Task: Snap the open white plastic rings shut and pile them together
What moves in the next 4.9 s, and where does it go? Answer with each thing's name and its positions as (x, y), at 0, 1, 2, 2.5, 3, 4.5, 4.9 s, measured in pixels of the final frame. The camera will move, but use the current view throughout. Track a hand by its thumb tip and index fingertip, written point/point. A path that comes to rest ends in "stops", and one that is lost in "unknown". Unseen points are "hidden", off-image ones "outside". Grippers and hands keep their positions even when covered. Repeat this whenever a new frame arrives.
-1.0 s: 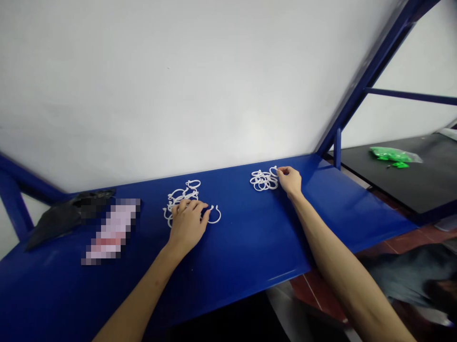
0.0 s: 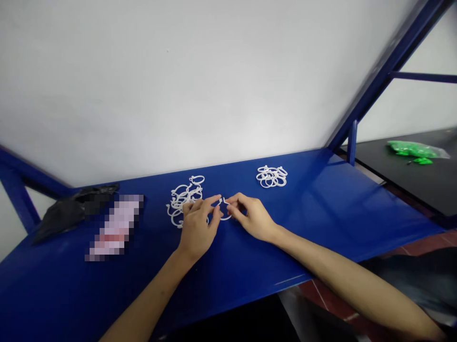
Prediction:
white plastic snap ring: (224, 210) (257, 183) (287, 172) hidden hidden hidden hidden
white plastic snap ring: hidden hidden hidden (224, 205) (223, 212) (290, 182) (290, 185)
white plastic snap ring: (197, 180) (197, 180) (197, 180) (197, 180) (197, 180) (206, 200) (225, 203)
left hand: (217, 206)/(220, 197) (215, 202)/(215, 187) (199, 197)/(200, 197) (227, 214)/(229, 212) (217, 207)/(221, 203) (209, 204)/(210, 204) (222, 209)/(228, 209)
right hand: (227, 207)/(224, 206) (256, 179)/(254, 179) (288, 169)/(287, 166) (229, 203)/(227, 200) (228, 210)/(228, 214) (290, 172)/(285, 170) (238, 199)/(236, 193)

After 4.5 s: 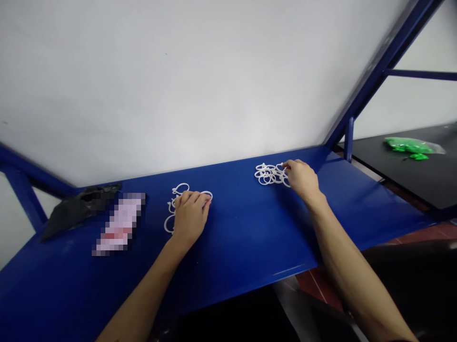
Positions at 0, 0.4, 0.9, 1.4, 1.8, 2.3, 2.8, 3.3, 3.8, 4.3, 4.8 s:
white plastic snap ring: (206, 198) (224, 200) (226, 202) (227, 210) (276, 176) (277, 184) (277, 186) stops
white plastic snap ring: hidden hidden hidden hidden hidden hidden hidden (204, 202) (223, 207) (225, 214) (280, 172)
left hand: (209, 201)/(210, 201) (221, 205)/(227, 205) (219, 202)/(219, 198) (220, 206)/(221, 210) (202, 199)/(199, 192) (200, 199)/(200, 198) (199, 200)/(200, 202) (203, 198)/(204, 199) (220, 201)/(217, 196) (220, 205)/(222, 207) (203, 203)/(205, 196)
right hand: (287, 170)/(283, 168) (237, 196)/(235, 190) (230, 201)/(229, 197) (232, 208)/(226, 211) (270, 173)/(267, 173) (278, 175)/(275, 175) (246, 190)/(244, 188) (229, 216)/(224, 209) (226, 206)/(227, 204) (230, 212)/(230, 217) (279, 172)/(275, 174)

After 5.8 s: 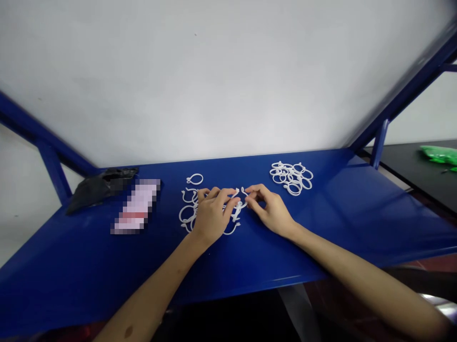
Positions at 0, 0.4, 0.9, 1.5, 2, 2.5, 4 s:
white plastic snap ring: (239, 198) (239, 203) (246, 194) (251, 188) (308, 172) hidden hidden
white plastic snap ring: hidden hidden hidden hidden (232, 193) (227, 185) (254, 200)
left hand: (236, 198)/(236, 196) (238, 200)/(241, 199) (243, 206)/(239, 190) (242, 206)/(242, 207) (233, 202)/(234, 205) (224, 187)/(224, 189) (246, 206)/(245, 201)
right hand: (247, 199)/(246, 195) (247, 201)/(245, 203) (250, 193)/(251, 195) (255, 184)/(255, 187) (313, 169)/(312, 168) (275, 175)/(271, 171) (251, 192)/(252, 192)

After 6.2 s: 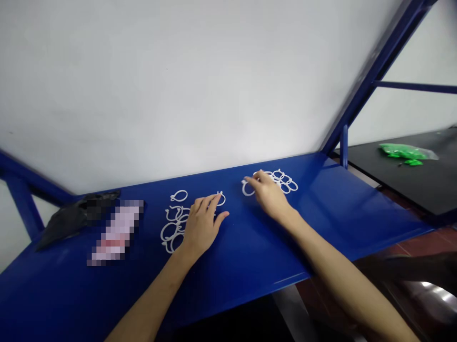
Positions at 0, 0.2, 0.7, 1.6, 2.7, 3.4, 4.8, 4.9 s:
white plastic snap ring: (248, 187) (275, 171) (272, 171) hidden hidden hidden hidden hidden
white plastic snap ring: (219, 199) (219, 199) (221, 210) (223, 207) (282, 167) (272, 168) hidden hidden
white plastic snap ring: hidden hidden hidden hidden (206, 216) (217, 219) (228, 218) (227, 218)
left hand: (224, 209)/(223, 195) (221, 213)/(221, 205) (221, 217)/(222, 217) (218, 208)/(217, 200) (197, 215)/(212, 207) (211, 212)/(213, 215) (222, 217)/(229, 207) (222, 217)/(230, 207)
right hand: (249, 186)/(241, 183) (277, 168)/(274, 165) (272, 167)/(268, 168) (230, 204)/(226, 201) (282, 166)/(279, 165) (271, 164)/(269, 161) (233, 216)/(232, 219) (233, 216)/(231, 219)

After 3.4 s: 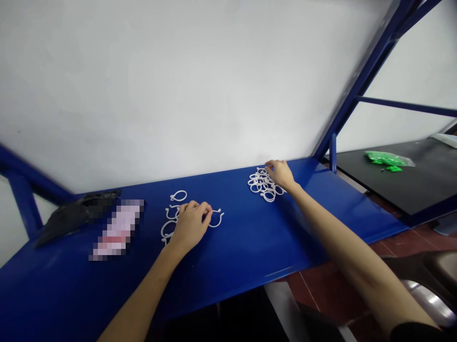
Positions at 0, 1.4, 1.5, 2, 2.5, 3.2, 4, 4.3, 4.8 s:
white plastic snap ring: (214, 218) (225, 217) (224, 216) (226, 208) (276, 174) hidden hidden hidden hidden
white plastic snap ring: (179, 196) (179, 196) (179, 196) (179, 196) (179, 196) (215, 203) (223, 213) (223, 219) (276, 178)
left hand: (209, 211)/(211, 214) (219, 215)/(227, 207) (219, 216)/(227, 206) (221, 213)/(227, 200) (193, 199)/(191, 196) (209, 207)/(212, 210) (217, 210)/(221, 206) (219, 215)/(222, 216) (195, 208)/(197, 202)
right hand: (266, 167)/(264, 165) (230, 214)/(229, 218) (230, 215)/(228, 217) (231, 208)/(227, 208) (276, 170)/(274, 170) (240, 191)/(238, 186) (227, 212)/(227, 215) (229, 219)/(227, 223) (273, 175)/(272, 176)

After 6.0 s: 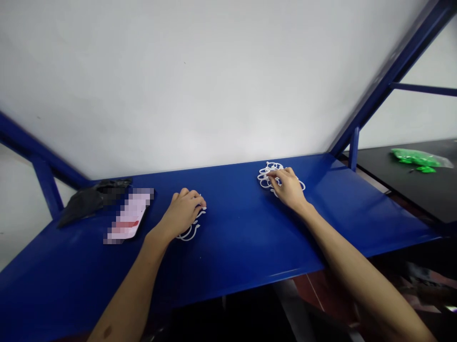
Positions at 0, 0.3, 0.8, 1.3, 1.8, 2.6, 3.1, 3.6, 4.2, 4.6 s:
white plastic snap ring: (201, 203) (207, 202) (223, 200) (227, 199) (235, 194) (230, 198) (228, 210) (291, 177) (293, 182) hidden
white plastic snap ring: hidden (204, 206) (223, 210) (224, 202) (226, 196) (214, 198) (207, 199) (207, 199) (210, 197) (220, 190)
left hand: (199, 204)/(206, 208) (204, 196)/(205, 197) (217, 196)/(218, 193) (226, 210)/(224, 186) (223, 202)/(225, 193) (221, 199)/(222, 195) (222, 201)/(227, 205) (209, 198)/(204, 194) (212, 200)/(212, 204) (217, 197)/(218, 198)
right hand: (270, 176)/(266, 175) (269, 177)/(266, 176) (225, 202)/(224, 200) (231, 197)/(233, 197) (238, 189)/(239, 192) (236, 193)/(237, 194) (233, 209)/(231, 212) (289, 173)/(286, 175) (293, 179)/(289, 176) (251, 184)/(249, 178)

